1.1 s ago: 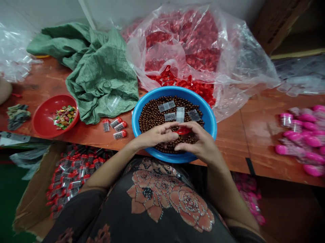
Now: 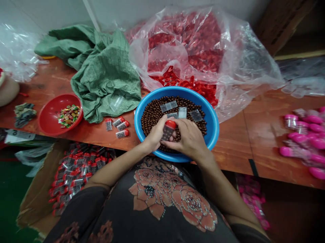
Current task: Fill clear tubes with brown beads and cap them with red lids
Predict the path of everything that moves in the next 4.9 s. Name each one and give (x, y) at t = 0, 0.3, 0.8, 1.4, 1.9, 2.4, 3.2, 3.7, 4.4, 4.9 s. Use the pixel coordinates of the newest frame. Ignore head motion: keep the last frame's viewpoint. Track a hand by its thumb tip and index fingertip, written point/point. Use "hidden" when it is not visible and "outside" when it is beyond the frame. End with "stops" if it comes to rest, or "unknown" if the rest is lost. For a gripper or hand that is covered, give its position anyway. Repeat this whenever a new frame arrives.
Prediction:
clear plastic tube: (168, 133) (158, 123) (158, 130) (168, 135) (169, 137) (169, 137) (170, 139) hidden hidden hidden
red lid: (171, 124) (162, 114) (162, 122) (172, 127) (174, 131) (175, 130) (171, 131) hidden hidden hidden
clear plastic tube: (173, 115) (173, 115) (173, 115) (173, 115) (173, 115) (173, 115) (173, 115) (173, 115) (169, 118) (171, 127)
left hand: (166, 115)/(178, 122) (157, 106)/(170, 111) (156, 108)/(175, 117) (169, 117)/(178, 119) (173, 118)/(186, 124) (171, 117)/(187, 124) (168, 123)/(174, 119) (113, 122)/(113, 121) (165, 117)/(170, 119) (167, 134)/(168, 130)
right hand: (165, 140)/(170, 119) (176, 135)/(175, 129) (179, 131)/(174, 131) (178, 130)/(172, 122) (187, 129)/(188, 121) (176, 147)/(191, 113) (164, 147)/(168, 126) unknown

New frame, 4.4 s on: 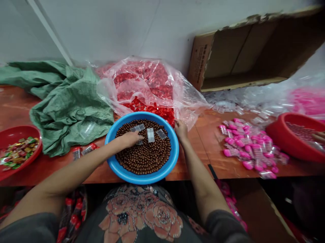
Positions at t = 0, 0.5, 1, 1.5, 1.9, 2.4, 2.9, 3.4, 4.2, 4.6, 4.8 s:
clear plastic tube: (140, 140) (142, 148) (152, 150) (159, 148) (153, 152) (161, 148) (155, 149) (148, 148) (143, 151) (139, 157) (140, 160)
red lid: hidden hidden (196, 139) (191, 148) (185, 149) (181, 151) (171, 142) (155, 143) (148, 145) (143, 149) (143, 152)
left hand: (137, 139)/(142, 140) (141, 156)/(141, 151) (154, 156)/(151, 153) (158, 154)/(159, 149) (153, 155)/(153, 154) (159, 153)/(160, 150) (153, 154)/(154, 150) (147, 154)/(150, 148) (146, 155)/(147, 148) (141, 141)/(150, 148) (142, 143)/(150, 143)
right hand: (174, 122)/(172, 121) (170, 121)/(172, 119) (203, 141)/(204, 141) (193, 149)/(194, 143) (185, 151)/(187, 142) (189, 149)/(190, 149) (174, 145)/(176, 139) (159, 146)/(159, 139) (146, 155)/(146, 141) (139, 164)/(138, 145) (138, 166)/(138, 148)

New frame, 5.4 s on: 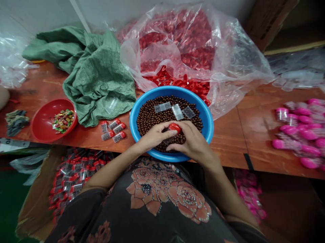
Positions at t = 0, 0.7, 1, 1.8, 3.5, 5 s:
clear plastic tube: (172, 134) (168, 141) (164, 140) hidden hidden hidden
red lid: (174, 128) (170, 133) (165, 132) hidden hidden hidden
clear plastic tube: hidden hidden hidden (133, 118) (130, 106) (171, 132)
left hand: (178, 132)/(183, 125) (168, 123)/(173, 120) (164, 123)/(166, 120) (121, 138)/(120, 130) (134, 109)/(130, 100) (168, 134)/(169, 132)
right hand: (168, 145)/(172, 123) (160, 146)/(168, 131) (157, 148)/(162, 126) (125, 152)/(115, 142) unknown

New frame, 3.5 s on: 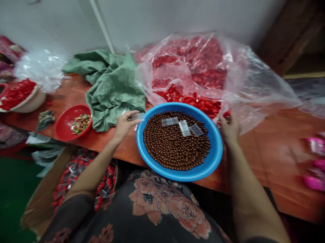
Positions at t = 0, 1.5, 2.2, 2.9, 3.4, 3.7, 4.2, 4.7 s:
clear plastic tube: (138, 117) (175, 147) (185, 148) (175, 140) (171, 141) (171, 142) (172, 142) (170, 149)
red lid: hidden (235, 162) (224, 152) (180, 136) (175, 137) (176, 138) (175, 136) (172, 141)
left hand: (140, 120)/(138, 112) (172, 148)/(174, 147) (180, 152)/(182, 148) (173, 144)/(175, 140) (169, 145)/(173, 140) (170, 146)/(174, 141) (171, 145)/(174, 142) (170, 133)/(181, 138)

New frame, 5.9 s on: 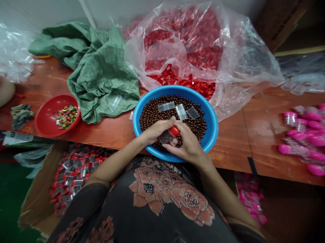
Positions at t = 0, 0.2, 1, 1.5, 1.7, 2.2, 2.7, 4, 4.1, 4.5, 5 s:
clear plastic tube: (167, 136) (170, 138) (160, 139) (125, 129) (116, 127) stops
red lid: (174, 131) (173, 130) (161, 130) (120, 122) stops
clear plastic tube: (162, 107) (162, 107) (162, 107) (162, 107) (165, 107) (164, 112) (163, 117) (159, 119) (161, 118) (155, 121) (148, 125)
clear plastic tube: (170, 105) (170, 105) (170, 105) (170, 105) (170, 105) hidden hidden (161, 108) stops
clear plastic tube: (181, 112) (181, 112) (181, 112) (181, 112) (179, 111) (177, 114) (174, 116) (168, 116) (168, 116) (171, 112) (171, 112)
left hand: (176, 117)/(184, 127) (175, 119)/(181, 122) (157, 119)/(160, 117) (118, 110)/(120, 110) (159, 106)/(164, 105) (173, 113)/(174, 113) (166, 119)/(165, 117) (162, 125)/(165, 114) (163, 123)/(165, 115) (156, 131)/(162, 128) (150, 129)/(153, 126)
right hand: (165, 143)/(170, 121) (166, 141)/(170, 123) (163, 146)/(167, 123) (212, 101)/(210, 101) (180, 117)/(183, 113) (180, 116)/(180, 114) (179, 121)/(178, 121) (167, 122)/(160, 116) (172, 123)/(165, 116) (218, 96)/(220, 85) (207, 110)/(203, 109)

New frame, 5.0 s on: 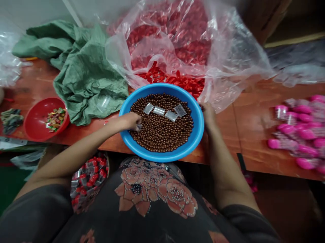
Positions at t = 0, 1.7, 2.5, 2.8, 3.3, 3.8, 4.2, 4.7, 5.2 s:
clear plastic tube: (139, 125) (164, 129) (167, 124) (161, 127) (158, 135) (153, 137) (157, 134) (153, 136) (151, 139)
red lid: hidden hidden (170, 118) (164, 122) (158, 127) (159, 131) (157, 127) (153, 128) (149, 131)
left hand: (138, 130)/(141, 126) (162, 133)/(167, 128) (164, 129)/(170, 119) (161, 129)/(167, 119) (154, 115)/(166, 117) (155, 123)/(164, 118) (160, 126)/(163, 116) (150, 119)/(156, 114) (147, 123)/(152, 116)
right hand: (196, 107)/(193, 106) (198, 104)/(201, 103) (176, 125)/(171, 112) (161, 136)/(164, 118) (152, 141)/(154, 120) (154, 145)/(160, 124) (150, 144)/(154, 120) (148, 144)/(151, 125) (145, 144)/(146, 129)

